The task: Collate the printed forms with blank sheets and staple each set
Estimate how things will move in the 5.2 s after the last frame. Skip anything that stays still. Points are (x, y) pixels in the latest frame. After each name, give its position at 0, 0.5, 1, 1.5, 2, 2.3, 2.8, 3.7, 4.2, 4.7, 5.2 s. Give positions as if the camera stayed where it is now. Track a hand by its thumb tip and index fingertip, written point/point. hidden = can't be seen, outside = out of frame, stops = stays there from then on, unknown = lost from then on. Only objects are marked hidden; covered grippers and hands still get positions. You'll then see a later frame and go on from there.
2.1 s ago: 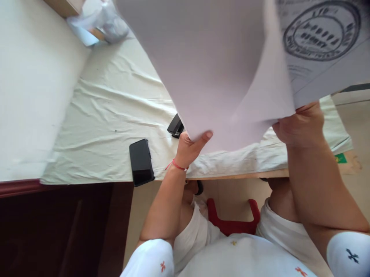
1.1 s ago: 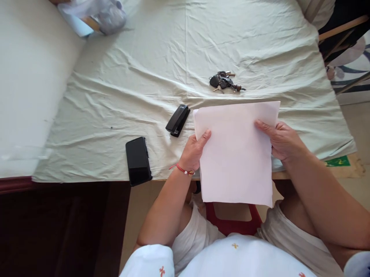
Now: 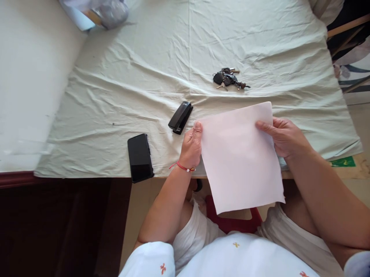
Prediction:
black stapler: (180, 117) (180, 117) (180, 117) (182, 115) (190, 121) (198, 125) stops
stack of printed forms: (241, 158) (239, 157) (243, 158) (244, 155) (244, 156) (244, 156) (241, 159) (246, 157) (247, 157) (248, 158) (251, 156)
blank white sheet: (241, 158) (239, 157) (243, 158) (244, 155) (244, 156) (244, 156) (241, 159) (246, 157) (247, 157) (248, 158) (251, 156)
left hand: (203, 120)/(213, 126) (199, 119)/(207, 125) (201, 117)/(195, 135) (174, 117)/(174, 117) (196, 125)/(192, 119) (206, 130)/(199, 125) (201, 133)/(193, 131) (195, 141)/(197, 144) (198, 129)/(191, 137) (201, 132)/(190, 143) (206, 126)/(194, 119)
right hand: (256, 123)/(253, 124) (256, 119)/(252, 119) (259, 120)/(258, 120) (258, 122)/(257, 121) (250, 129)/(252, 133) (247, 133)/(249, 138) (244, 131)/(245, 135) (254, 127)/(256, 133) (253, 127)/(256, 133) (253, 127)/(255, 131) (258, 126)/(260, 131)

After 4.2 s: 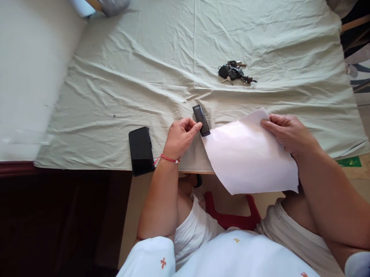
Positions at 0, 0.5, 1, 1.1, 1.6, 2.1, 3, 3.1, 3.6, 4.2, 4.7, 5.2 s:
black stapler: (201, 120) (202, 120) (201, 117) (202, 117) (189, 111) stops
stack of printed forms: (251, 154) (252, 154) (256, 153) (258, 154) (256, 142) (253, 133) (250, 153) (251, 153) (236, 139) (228, 147) (215, 113) (223, 141)
blank white sheet: (251, 154) (252, 154) (256, 153) (258, 154) (256, 142) (253, 133) (280, 93) (286, 88) (294, 108) (278, 132) (263, 140) (264, 128)
left hand: (203, 123)/(194, 132) (205, 126)/(193, 137) (211, 120)/(198, 113) (217, 126)/(206, 112) (205, 114)/(194, 110) (230, 128)/(229, 132) (228, 123)/(224, 120) (230, 123)/(224, 120) (228, 123)/(216, 116) (227, 118)/(206, 106) (232, 117)/(213, 108) (227, 118)/(216, 114)
right hand: (259, 123)/(262, 129) (259, 123)/(260, 127) (264, 122)/(267, 128) (266, 121)/(269, 128) (274, 107)/(270, 106) (278, 96)/(274, 99) (302, 95)/(307, 90) (304, 93)/(310, 91) (305, 94)/(306, 102) (284, 107)/(281, 106) (278, 114)/(275, 111) (281, 110)/(279, 104)

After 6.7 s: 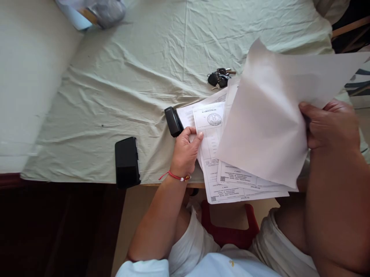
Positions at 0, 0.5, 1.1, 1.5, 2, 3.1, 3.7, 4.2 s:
stack of printed forms: (213, 154) (219, 155) (209, 155) (205, 147) (214, 145) (206, 160) (201, 161) (202, 163)
blank white sheet: (272, 115) (268, 129) (263, 144) (258, 141) (285, 138) (266, 140) (259, 138) (257, 139)
left hand: (208, 131)/(200, 133) (207, 132)/(201, 134) (209, 133)/(203, 131) (205, 131)/(209, 130) (202, 142)/(179, 115) (208, 137)/(203, 131) (205, 137)/(199, 129) (202, 146)/(199, 130)

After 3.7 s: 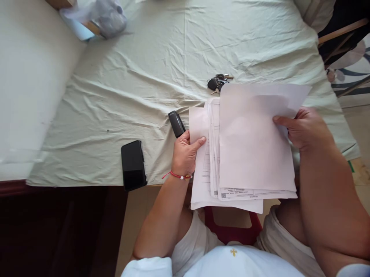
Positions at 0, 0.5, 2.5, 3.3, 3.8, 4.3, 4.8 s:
stack of printed forms: (205, 159) (207, 161) (221, 155) (208, 158) (203, 159) (206, 158) (219, 156)
blank white sheet: (257, 137) (255, 138) hidden (258, 139) (244, 142) (254, 132) (282, 108)
left hand: (209, 138)/(202, 130) (206, 146)/(202, 131) (199, 135)/(198, 133) (206, 135)/(205, 131) (204, 135)/(205, 133) (199, 136)/(198, 136) (197, 136)/(196, 136)

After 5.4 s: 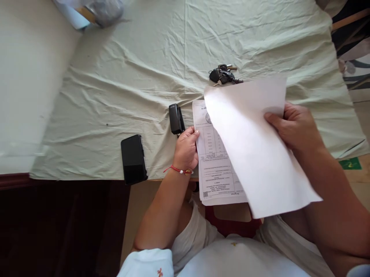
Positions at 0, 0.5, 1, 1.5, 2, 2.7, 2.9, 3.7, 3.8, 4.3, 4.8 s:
stack of printed forms: (217, 158) (236, 149) (235, 150) (246, 163) (243, 175) (236, 173) (235, 173) (211, 143) (208, 139) (202, 77) (194, 69)
blank white sheet: (257, 145) (236, 148) (235, 150) (246, 163) (243, 175) (236, 173) (235, 173) (211, 145) (208, 141) (202, 77) (194, 69)
left hand: (203, 130)/(203, 128) (204, 130)/(202, 128) (208, 127)/(207, 125) (214, 132)/(215, 131) (213, 135)/(216, 136) (215, 138)/(213, 138) (211, 135)/(211, 138) (162, 119)/(177, 117) (156, 119)/(172, 115) (180, 129)/(177, 115) (194, 138)/(182, 117)
right hand: (264, 116)/(262, 114) (257, 121)/(258, 126) (257, 125)/(258, 114) (228, 98)/(221, 94) (217, 115)/(215, 120) (207, 125)/(205, 127) (202, 126)/(202, 128) (226, 129)/(235, 92) (230, 130)/(237, 98) (236, 102)/(239, 102) (233, 117)/(240, 111)

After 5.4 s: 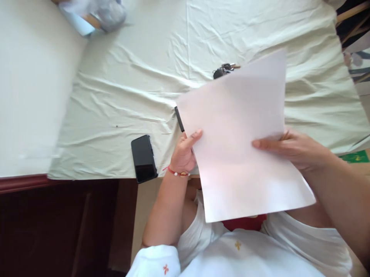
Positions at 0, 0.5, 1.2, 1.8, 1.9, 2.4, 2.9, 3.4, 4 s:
stack of printed forms: (243, 142) (242, 150) (251, 150) (236, 84) (222, 79) (210, 66) (238, 109) (248, 150) (246, 156)
blank white sheet: (243, 142) (242, 150) (254, 150) (236, 84) (222, 79) (210, 66) (238, 109) (246, 146) (246, 156)
left hand: (204, 129)/(207, 123) (211, 132)/(213, 126) (222, 139)/(221, 129) (197, 139)/(187, 116) (197, 138)/(185, 113) (203, 137)/(197, 125) (207, 132)/(207, 122) (223, 134)/(222, 130) (214, 131)/(212, 127)
right hand: (254, 143)/(250, 142) (277, 175)/(271, 175) (274, 171)/(270, 173) (273, 150)/(269, 146) (269, 141)/(266, 136) (240, 133)/(238, 122) (255, 145)/(250, 139) (273, 151)/(267, 141) (278, 179)/(269, 168)

